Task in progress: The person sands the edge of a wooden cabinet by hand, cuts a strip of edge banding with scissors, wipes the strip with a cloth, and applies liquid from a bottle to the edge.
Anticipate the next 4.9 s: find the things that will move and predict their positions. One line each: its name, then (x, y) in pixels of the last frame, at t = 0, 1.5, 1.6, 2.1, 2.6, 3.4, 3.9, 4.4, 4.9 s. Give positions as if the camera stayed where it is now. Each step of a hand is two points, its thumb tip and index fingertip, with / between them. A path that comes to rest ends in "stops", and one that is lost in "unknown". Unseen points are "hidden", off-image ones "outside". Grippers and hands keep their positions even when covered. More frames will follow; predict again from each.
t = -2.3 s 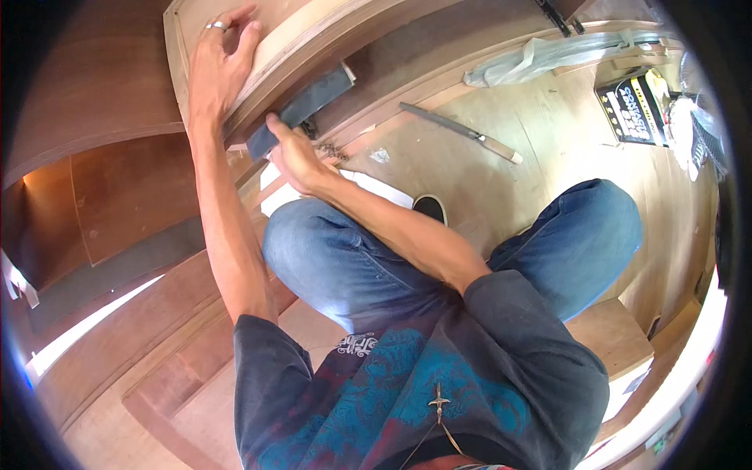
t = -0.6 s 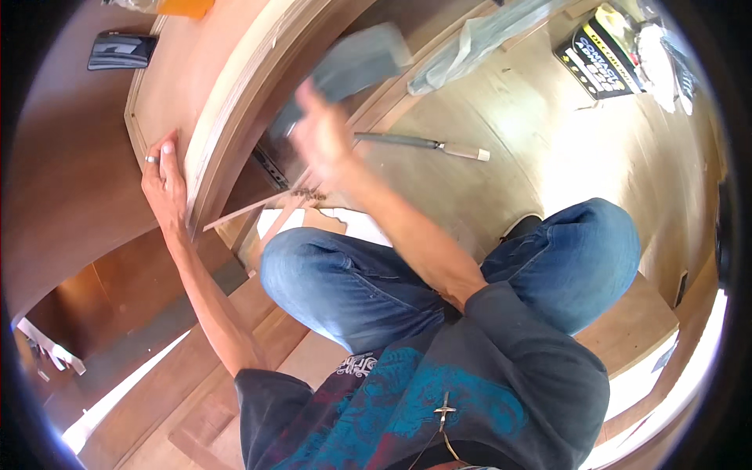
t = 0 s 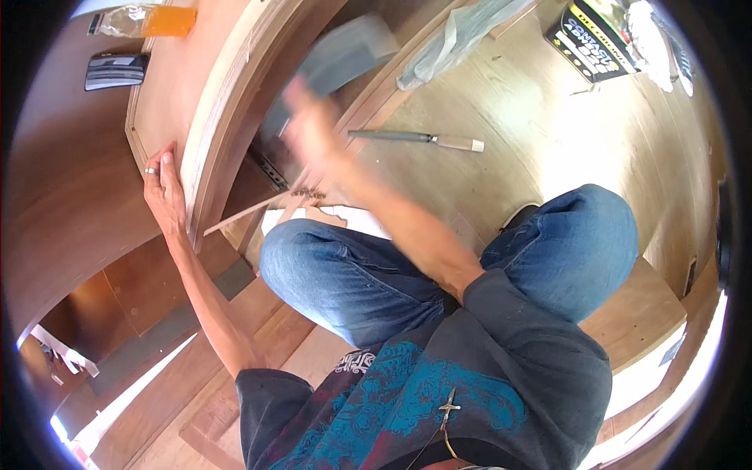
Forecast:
dark grey sandpaper sheet: (335, 65) (346, 56) (310, 89) (361, 40) (319, 68) outside outside outside outside
right hand: (321, 69)/(296, 78) (301, 74)/(293, 71) (288, 86)/(277, 83) (304, 69)/(290, 81) (300, 64)/(295, 70) outside outside outside outside

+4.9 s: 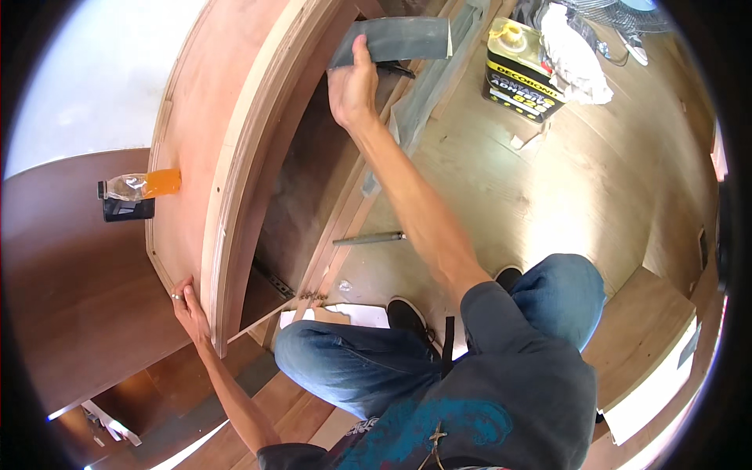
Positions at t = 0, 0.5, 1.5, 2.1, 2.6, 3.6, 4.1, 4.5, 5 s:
dark grey sandpaper sheet: (394, 40) (361, 65) (398, 74) (214, 62) stops
left hand: (183, 282)/(188, 275) (185, 284)/(188, 274) (197, 281)/(195, 274) (200, 274)/(197, 267) (304, 451)/(254, 382) (236, 418)/(255, 421) outside outside outside/(583, 458)
right hand: (368, 27)/(345, 15) (380, 60)/(354, 46) (386, 81)/(381, 59) (274, 3)/outside (394, 308)/(325, 316) (269, 451)/(266, 411) outside/(598, 450) outside outside

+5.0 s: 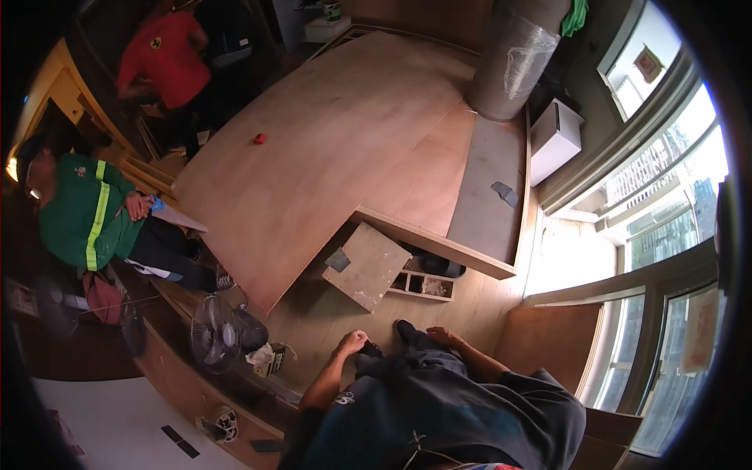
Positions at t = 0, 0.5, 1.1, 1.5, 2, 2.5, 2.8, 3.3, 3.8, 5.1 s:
left hand: (367, 337)/(365, 336) (371, 332)/(369, 331) (360, 296)/(359, 294) (380, 307)/(375, 315) (397, 239)/(393, 242) (400, 191)/(396, 194) (413, 139)/(412, 145) (437, 117)/(433, 123) (435, 45)/(433, 52) (412, 33)/(411, 40)
right hand: (426, 334)/(424, 329) (435, 348)/(435, 344) (493, 304)/(489, 305) (503, 310)/(498, 310) (493, 318)/(488, 318) (505, 141)/(501, 143) (482, 88)/(476, 91) (511, 80)/(505, 87) (467, 31)/(463, 33) (442, 6)/(441, 9)

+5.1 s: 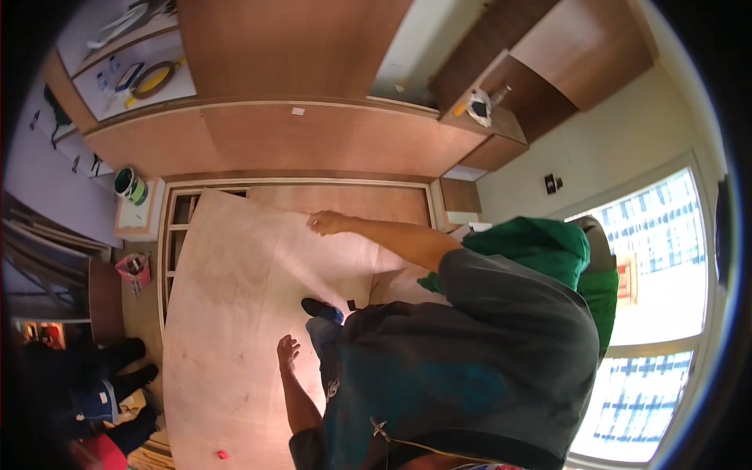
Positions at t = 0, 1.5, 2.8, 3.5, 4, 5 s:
roll of brown edge banding: (153, 79) (130, 77) (175, 274) (303, 443) (371, 439) outside
left hand: (288, 336)/(289, 335) (272, 225)/(274, 228) (277, 285)/(277, 284) (354, 358)/(352, 352) (397, 402)/(393, 401) (457, 405)/(453, 400)
right hand: (308, 232)/(306, 231) (147, 106)/(146, 96) (191, 232)/(193, 228) (258, 384)/(253, 377) (308, 398)/(302, 393) (356, 448)/(355, 446)

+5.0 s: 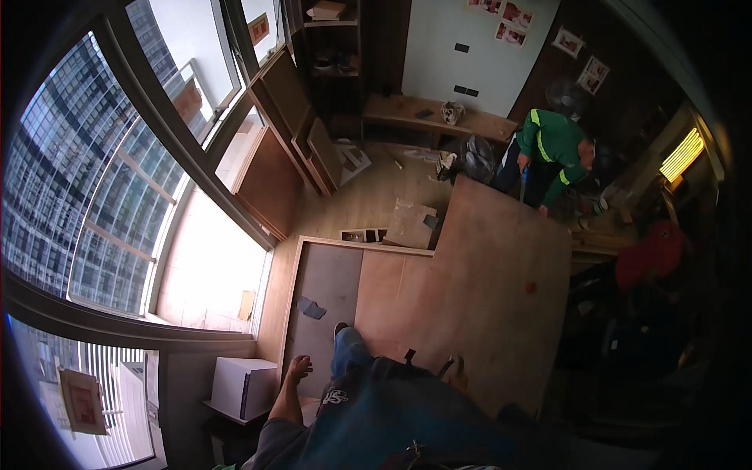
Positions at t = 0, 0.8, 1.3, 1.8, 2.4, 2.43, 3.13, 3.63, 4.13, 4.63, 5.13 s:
roll of brown edge banding: (451, 371) (423, 308) (412, 283) (411, 273) (423, 298) (424, 304) (399, 291) (391, 296) (371, 295) (374, 288) (363, 291)
left hand: (309, 355)/(310, 355) (329, 273)/(330, 273) (303, 279)/(307, 283) (312, 254)/(313, 257) (366, 210)/(367, 213) (366, 214)/(368, 217) (378, 214)/(378, 219) (370, 212)/(368, 216) (376, 209)/(372, 213) (364, 203)/(362, 207) (388, 211)/(389, 215)
right hand: (450, 373)/(450, 377) (426, 314)/(430, 318) (413, 289)/(417, 293) (404, 276)/(408, 284) (425, 291)/(425, 298) (424, 297)/(423, 303) (397, 288)/(395, 293) (384, 291)/(381, 295) (365, 287)/(361, 297) (369, 281)/(366, 292) (364, 278)/(356, 289)

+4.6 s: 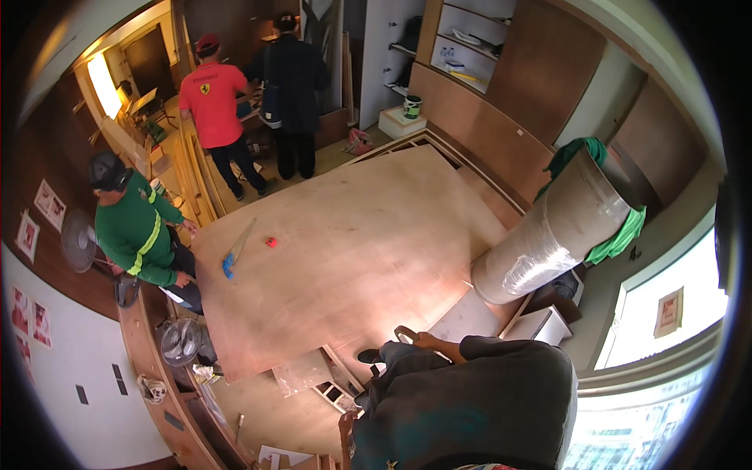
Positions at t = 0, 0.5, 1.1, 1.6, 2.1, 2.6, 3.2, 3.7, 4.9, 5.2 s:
roll of brown edge banding: (408, 337) (421, 339) (417, 335) (406, 335) (408, 333) (408, 331) (357, 333) (334, 423) outside (210, 444)
left hand: (352, 409)/(355, 408) (337, 385)/(338, 382) (348, 403)/(346, 401) (348, 399)/(349, 399) (341, 390)/(343, 390) (355, 396)/(357, 395) (392, 413)/(391, 412) (344, 434)/(344, 427) (243, 468)/(243, 468) (212, 442)/(213, 442)
right hand: (409, 344)/(414, 340) (413, 347)/(422, 347) (413, 346)/(421, 342) (406, 343)/(413, 340) (409, 342)/(415, 338) (410, 339)/(414, 337) (352, 341)/(350, 334) (342, 421)/(336, 416) (271, 429)/(277, 426) (261, 413)/(263, 411)

